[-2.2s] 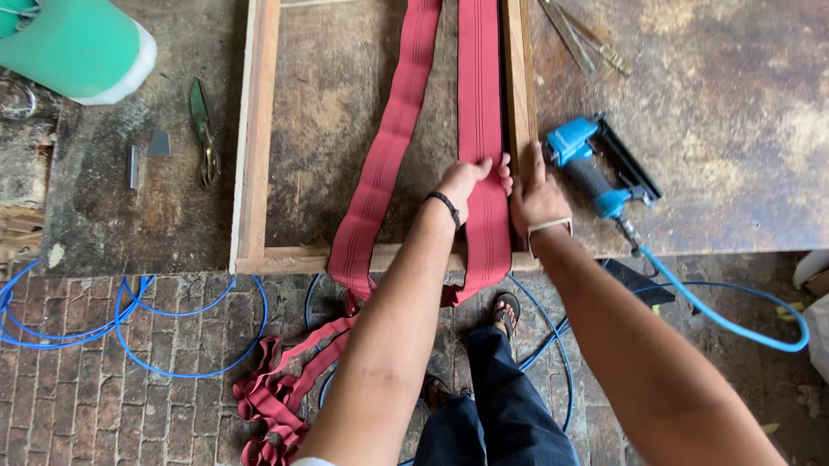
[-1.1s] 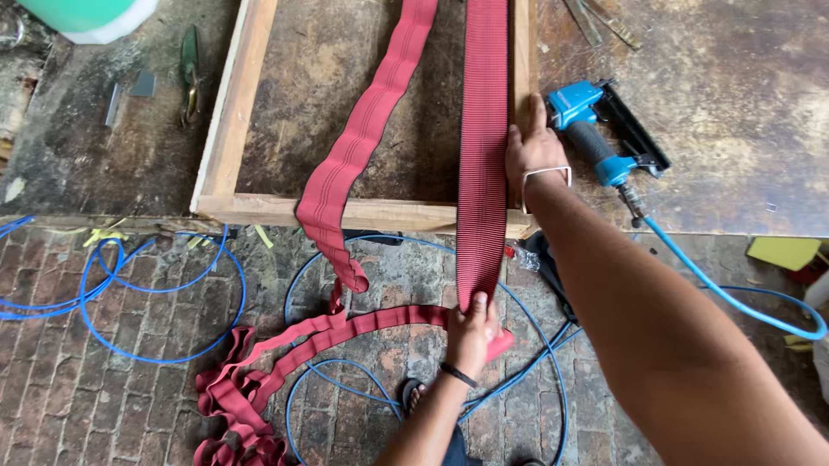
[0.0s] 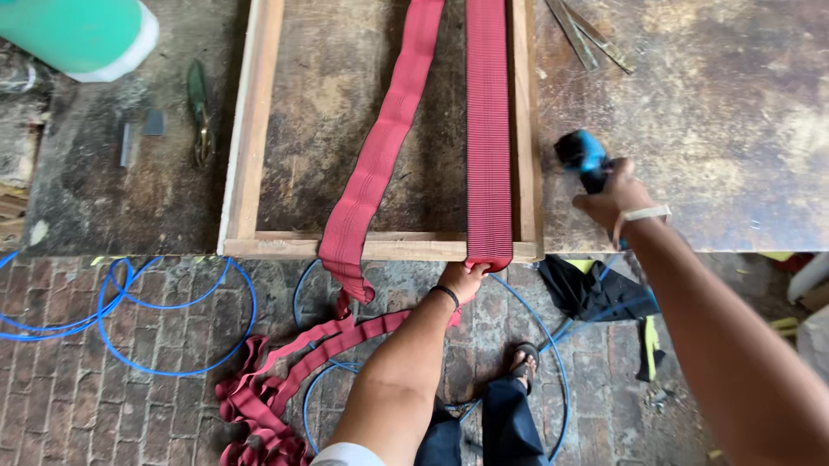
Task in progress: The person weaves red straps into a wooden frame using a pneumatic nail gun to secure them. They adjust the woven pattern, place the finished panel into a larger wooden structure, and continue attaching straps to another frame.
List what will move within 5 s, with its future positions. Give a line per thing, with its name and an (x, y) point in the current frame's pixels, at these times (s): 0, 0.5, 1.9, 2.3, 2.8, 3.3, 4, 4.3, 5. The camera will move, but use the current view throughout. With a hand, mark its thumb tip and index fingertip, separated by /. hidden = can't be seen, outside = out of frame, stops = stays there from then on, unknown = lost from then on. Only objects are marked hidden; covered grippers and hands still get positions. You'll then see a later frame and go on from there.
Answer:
blue pneumatic nail gun: (591, 166) (549, 298) (503, 151) (495, 161) (495, 161) (495, 161) (495, 161) (495, 161) (502, 139)
red webbing strap: (488, 129) (485, 137) (435, 83) stops
red webbing strap: (392, 123) (392, 123) (392, 123) (380, 107) (411, 92) (406, 88) (398, 138) (401, 131) (413, 100)
left hand: (487, 264)/(488, 261) (488, 264)/(489, 261) (439, 288)/(438, 279) (365, 137)/(352, 142) (425, 112)/(438, 127) (428, 207)/(440, 231) (434, 293)/(447, 321) (425, 296)/(438, 321) (439, 273)/(442, 267)
right hand: (580, 202)/(606, 173) (534, 314)/(543, 320) (486, 186)/(494, 141) (435, 261)/(449, 180) (442, 251)/(456, 171) (442, 255)/(465, 175) (449, 242)/(458, 170) (441, 234)/(453, 163) (495, 187)/(523, 140)

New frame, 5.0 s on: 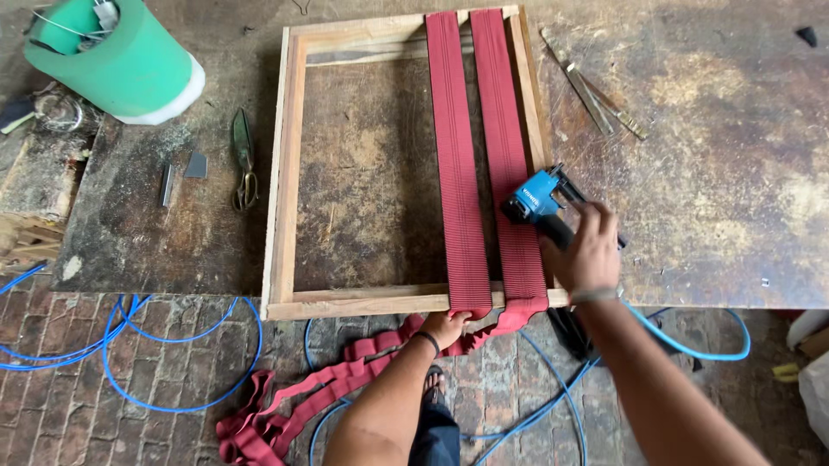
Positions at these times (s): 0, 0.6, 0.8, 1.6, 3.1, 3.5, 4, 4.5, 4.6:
blue pneumatic nail gun: (552, 210) (524, 340) (517, 342) (502, 345) (562, 239) (516, 180) (493, 153) (498, 160) (498, 160)
red webbing strap: (455, 155) (471, 196) (476, 201) (489, 191) (458, 168) (419, 175) (431, 184) stops
left hand: (468, 314)/(471, 308) (476, 323)/(480, 325) (479, 322)/(480, 325) (489, 317)/(494, 324) (456, 293)/(468, 304) (394, 298)/(397, 303) (409, 316)/(406, 336) (274, 204)/(269, 203) (263, 200)/(252, 195)
right hand: (540, 248)/(568, 210) (512, 364)/(524, 370) (506, 366)/(509, 360) (484, 363)/(495, 371) (565, 272)/(575, 226) (516, 211)/(502, 177) (485, 188)/(474, 154) (408, 252)/(408, 203) (407, 251)/(409, 204)

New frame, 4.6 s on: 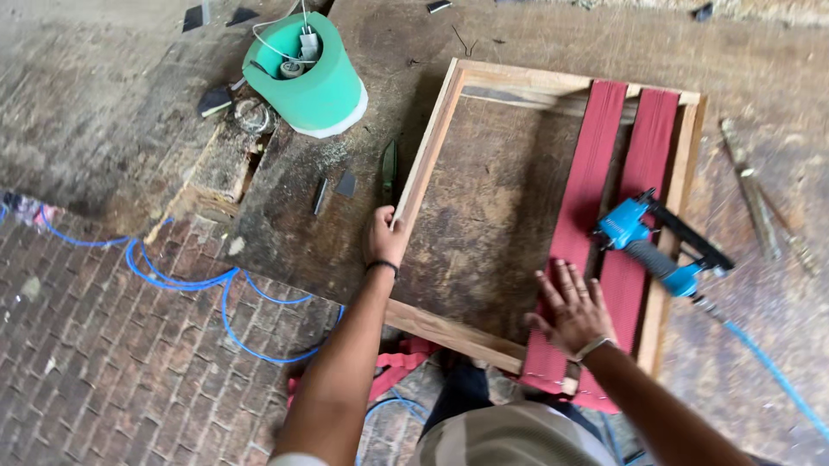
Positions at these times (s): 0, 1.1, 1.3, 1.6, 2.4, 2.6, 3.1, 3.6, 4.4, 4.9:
large brass-handled scissors: (389, 181) (442, 287) (532, 348) (613, 416) (653, 446) (633, 440) (632, 449) (610, 435) (583, 417) (579, 426)
red webbing strap: (576, 227) (576, 227) (576, 227) (576, 227) (576, 227) (576, 227) (576, 227) (576, 227) (562, 262) (561, 257)
red webbing strap: hidden hidden hidden hidden hidden hidden hidden (536, 435) (512, 437) (508, 438)
left hand: (400, 219)/(391, 211) (470, 293)/(463, 304) (550, 357)/(548, 368) (630, 424)/(623, 422) (558, 420)/(550, 412) (560, 420)/(549, 412) (560, 422)/(542, 411) (530, 415)/(527, 409) (510, 401)/(504, 403) (503, 402)/(498, 404)
right hand: (528, 315)/(541, 270) (533, 342)/(529, 324) (567, 429)/(547, 404) outside outside outside/(671, 464) outside (643, 463)/(650, 461) (615, 450)/(624, 442) (592, 443)/(594, 434)

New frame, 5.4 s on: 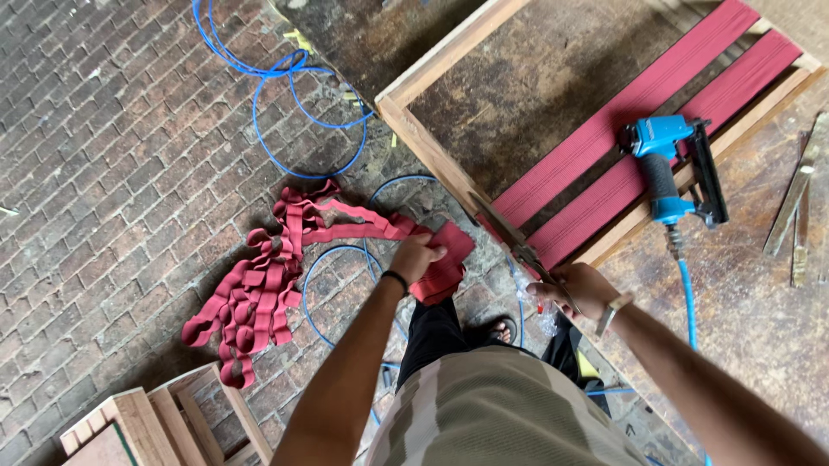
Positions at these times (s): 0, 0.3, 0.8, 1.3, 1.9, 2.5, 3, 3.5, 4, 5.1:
blue pneumatic nail gun: (668, 164) (668, 164) (668, 164) (668, 164) (668, 164) (668, 164) (668, 164) (668, 164) (710, 116) outside
large brass-handled scissors: (518, 246) (582, 204) (587, 198) (600, 196) stops
red webbing strap: (437, 282) (390, 184) outside (455, 2) (419, 63) (383, 83) (454, 154) (502, 155) (556, 128) (567, 139)
red webbing strap: (452, 242) (398, 127) outside outside outside stops
left hand: (444, 251)/(432, 248) (387, 140)/(391, 136) outside outside outside outside (429, 68)/(435, 53) (537, 45)/(540, 32) outside outside
right hand: (531, 289)/(542, 297) (578, 248)/(598, 257) (595, 237)/(620, 228) (467, 177)/(493, 171) (463, 188)/(488, 192) (464, 160)/(484, 160) (444, 91)/(452, 78) (558, 58)/(564, 48) (669, 75)/(699, 72) outside

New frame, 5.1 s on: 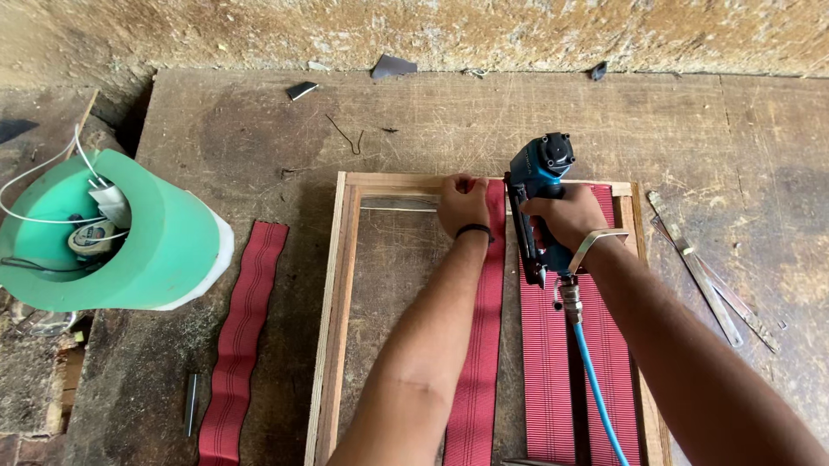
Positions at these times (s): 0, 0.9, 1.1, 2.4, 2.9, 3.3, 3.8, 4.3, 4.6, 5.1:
blue pneumatic nail gun: (541, 201) (523, 205) (517, 206) (554, 188) (565, 243) (565, 243) (565, 243) (565, 243) (565, 243) (556, 231)
red webbing strap: (481, 343) (486, 334) (485, 335) (464, 360) stops
red webbing strap: (240, 343) (240, 343) (240, 343) (240, 343) (237, 366) outside (393, 393) (398, 362) (408, 355) (406, 343)
left hand: (487, 180)/(472, 180) (481, 206)/(463, 208) (482, 213)/(466, 218) (349, 276)/(341, 272) (252, 406)/(221, 391) outside (399, 404)/(378, 375) (403, 227)/(403, 209) (409, 225)/(405, 218) (408, 203)/(406, 201)
right hand: (525, 208)/(530, 215) (510, 215)/(516, 224) (501, 213)/(506, 222) (540, 220)/(569, 186) (420, 364)/(417, 344) (296, 423)/(304, 402) (430, 278)/(436, 252) (421, 239)/(426, 211) (418, 229)/(421, 217) (523, 273)/(573, 237)

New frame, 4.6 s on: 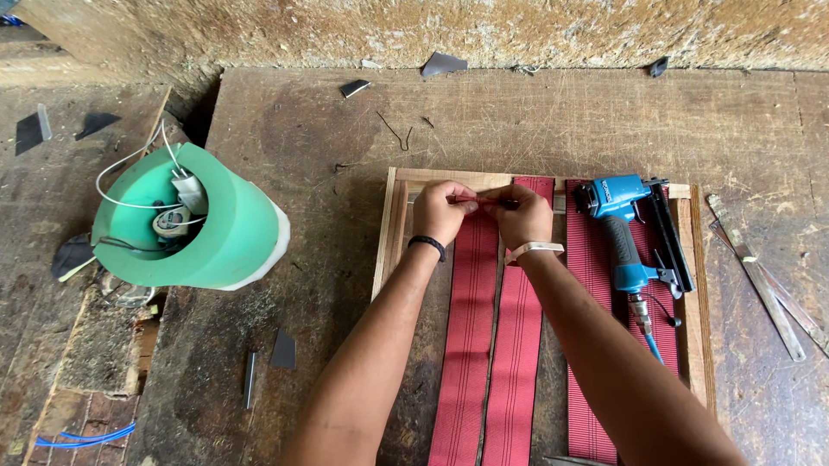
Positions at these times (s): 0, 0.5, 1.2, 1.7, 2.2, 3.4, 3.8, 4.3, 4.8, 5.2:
blue pneumatic nail gun: (630, 228) (622, 217) (529, 197) (510, 200) (487, 199) (577, 221) (662, 325) (689, 396) stops
large brass-handled scissors: (573, 461) (573, 461) (573, 461) (573, 461) (573, 461) (573, 461) (573, 461) outside outside outside
red webbing strap: (518, 330) (518, 330) (518, 330) (518, 330) (518, 330) (518, 330) (518, 330) (520, 376) (522, 367) (529, 403)
red webbing strap: (469, 330) (463, 321) (461, 328) (469, 326) (472, 328) (472, 322) (451, 338) stops
left hand: (475, 203)/(471, 196) (471, 183)/(469, 181) (472, 181)/(465, 181) (474, 182)/(447, 179) (462, 225)/(448, 222) (462, 300)/(447, 289) (511, 346)/(489, 317) (541, 414)/(557, 409) (547, 431)/(565, 443) outside
right hand: (486, 207)/(488, 196) (588, 256)/(644, 221) (508, 210)/(518, 215) (496, 217)/(501, 219) (476, 214)/(478, 214) (566, 233)/(573, 218) (636, 358)/(652, 319) outside outside outside

